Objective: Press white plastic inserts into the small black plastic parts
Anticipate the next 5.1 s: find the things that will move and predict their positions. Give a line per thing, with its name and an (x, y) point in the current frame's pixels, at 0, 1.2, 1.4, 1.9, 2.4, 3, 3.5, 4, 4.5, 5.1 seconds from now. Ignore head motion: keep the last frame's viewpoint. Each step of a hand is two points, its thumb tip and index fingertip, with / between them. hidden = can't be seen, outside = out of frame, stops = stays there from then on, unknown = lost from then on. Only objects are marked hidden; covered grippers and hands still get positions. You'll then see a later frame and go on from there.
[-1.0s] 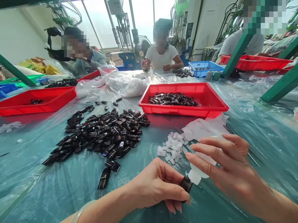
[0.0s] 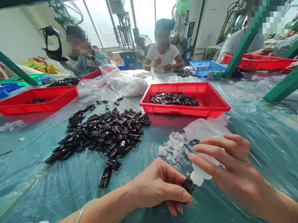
translucent squeeze bottle: (203, 165) (204, 165) (205, 165) (235, 118) (252, 121) stops
small black plastic part: (188, 188) (189, 191) (189, 186) (184, 177) (175, 164) (178, 167) (184, 177) (183, 179) (182, 181) (179, 176)
white plastic insert: hidden hidden hidden hidden hidden (184, 150) (185, 168) (184, 170) (183, 172) (182, 166)
left hand: (194, 197)/(196, 202) (196, 200)/(197, 205) (194, 197)/(195, 200) (192, 186)/(192, 185) (179, 159)/(183, 168) (184, 168)/(187, 174) (192, 184)/(194, 188) (190, 185)/(192, 189) (188, 188)/(190, 191) (186, 178)/(188, 184)
right hand: (209, 162)/(193, 159) (207, 161)/(192, 158) (208, 158)/(194, 158) (227, 118)/(230, 115) (257, 108)/(280, 93) (191, 150)/(184, 155) (192, 168)/(185, 176) (188, 174)/(184, 182) (187, 177)/(182, 184) (192, 170)/(190, 182)

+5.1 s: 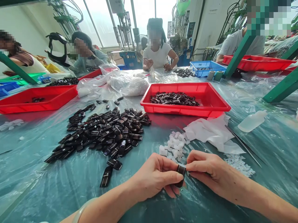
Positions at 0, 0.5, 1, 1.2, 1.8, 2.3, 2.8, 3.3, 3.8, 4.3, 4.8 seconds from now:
small black plastic part: (180, 175) (185, 177) (185, 177) (184, 176) (184, 177) (184, 176) (182, 173) (179, 164) hidden hidden hidden
small black plastic part: (115, 164) (115, 164) (115, 164) (115, 164) (115, 164) (115, 164) (115, 164) (115, 164) (115, 164) (112, 167) (153, 168)
left hand: (187, 177)/(189, 183) (192, 184)/(191, 188) (191, 183)/(192, 190) (191, 181)/(191, 189) (190, 183)/(192, 189) (192, 183)/(192, 188) (181, 161)/(191, 178) (185, 160)/(187, 169) (177, 89)/(175, 94) (102, 168)/(114, 169) (151, 171)/(157, 171)
right hand: (193, 170)/(191, 181) (190, 165)/(191, 174) (192, 171)/(185, 176) (192, 171)/(185, 177) (192, 172)/(185, 179) (192, 173)/(184, 177) (194, 171)/(180, 161) (191, 167)/(182, 164) (190, 169)/(187, 172) (188, 169)/(184, 170) (188, 174)/(179, 169)

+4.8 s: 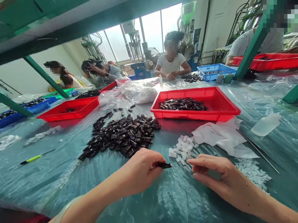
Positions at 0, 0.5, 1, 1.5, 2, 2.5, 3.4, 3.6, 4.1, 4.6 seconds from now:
small black plastic part: (163, 165) (190, 169) (190, 169) (190, 168) (190, 167) (191, 163) stops
left hand: (162, 167)/(167, 168) (194, 160)/(189, 162) (194, 157)/(189, 165) (195, 159)/(190, 172) (192, 155)/(197, 170) (190, 154)/(194, 167) (190, 155)/(191, 169) stops
right hand: (195, 172)/(187, 167) (194, 177)/(193, 182) (193, 179)/(195, 187) (194, 180)/(194, 187) (195, 178)/(196, 186) (194, 173)/(194, 178) (193, 176)/(194, 181) stops

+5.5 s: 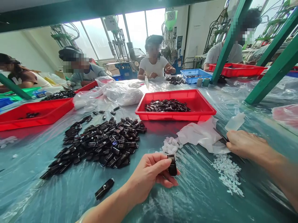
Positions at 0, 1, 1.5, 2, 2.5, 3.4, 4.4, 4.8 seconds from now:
small black plastic part: (172, 165) (176, 172) (180, 179) (179, 180) (179, 181) (179, 182) (177, 178) (178, 183)
metal tweezers: (228, 142) (215, 138) (213, 146) (215, 150) (218, 155) (217, 152) (223, 173) (219, 156)
left hand: (174, 158)/(174, 169) (179, 173)/(180, 179) (180, 179)/(183, 188) (179, 180)/(184, 188) (178, 179)/(186, 187) (178, 182)/(186, 187) (177, 178)/(180, 189) (177, 183)/(185, 188)
right hand: (221, 136)/(230, 140) (202, 146)/(199, 143) (200, 156)/(198, 155) (200, 163)/(197, 161) (195, 169)/(192, 167) (198, 163)/(199, 164) (198, 176)/(191, 177) (199, 166)/(199, 169)

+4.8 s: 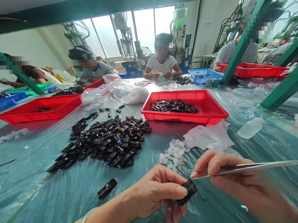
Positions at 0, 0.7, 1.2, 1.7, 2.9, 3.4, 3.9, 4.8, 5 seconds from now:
small black plastic part: (187, 191) (188, 200) (186, 192) (186, 189) (187, 196) (186, 190) (186, 188) (185, 185) (187, 189)
metal tweezers: (244, 168) (238, 171) (247, 205) (240, 192) (247, 195) (251, 203) (244, 195) (248, 174) (246, 180)
left hand: (186, 192)/(194, 198) (188, 198)/(197, 205) (184, 190)/(190, 201) (184, 189)/(192, 194) (187, 195)/(194, 204) (185, 188)/(190, 202) (182, 188)/(195, 201) (186, 189)/(196, 185) (188, 191)/(198, 195)
right hand: (212, 175)/(213, 180) (212, 184)/(212, 191) (213, 195)/(208, 204) (215, 196)/(206, 200) (210, 195)/(213, 206) (212, 193)/(208, 206) (213, 189)/(207, 194) (214, 176)/(213, 180) (210, 183)/(207, 188)

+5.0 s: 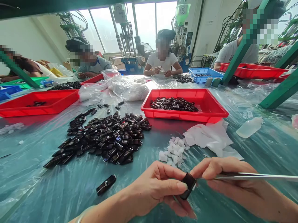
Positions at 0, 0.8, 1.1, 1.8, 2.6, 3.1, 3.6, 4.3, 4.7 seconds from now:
small black plastic part: (187, 186) (189, 183) (190, 181) (193, 184) (193, 184) (193, 187) (192, 188) (192, 189) (191, 182)
metal tweezers: (247, 177) (231, 148) (224, 149) (215, 154) (214, 154) (224, 150) (243, 135) (243, 146) (243, 146)
white plastic insert: hidden hidden hidden hidden hidden hidden (194, 178) (192, 176) (196, 171)
left hand: (189, 188)/(198, 192) (195, 194)/(194, 178) (197, 196)/(197, 180) (203, 199)/(200, 181) (204, 199)/(202, 184) (204, 200)/(202, 187) (202, 202)/(201, 187) (201, 194)/(205, 184) (200, 194)/(199, 178)
right hand: (210, 180)/(208, 185) (211, 145)/(208, 150) (207, 146)/(212, 144) (198, 156)/(204, 159) (197, 157)/(203, 161) (208, 148)/(213, 150) (245, 145)/(246, 146) (203, 188)/(185, 179) (204, 176)/(199, 179)

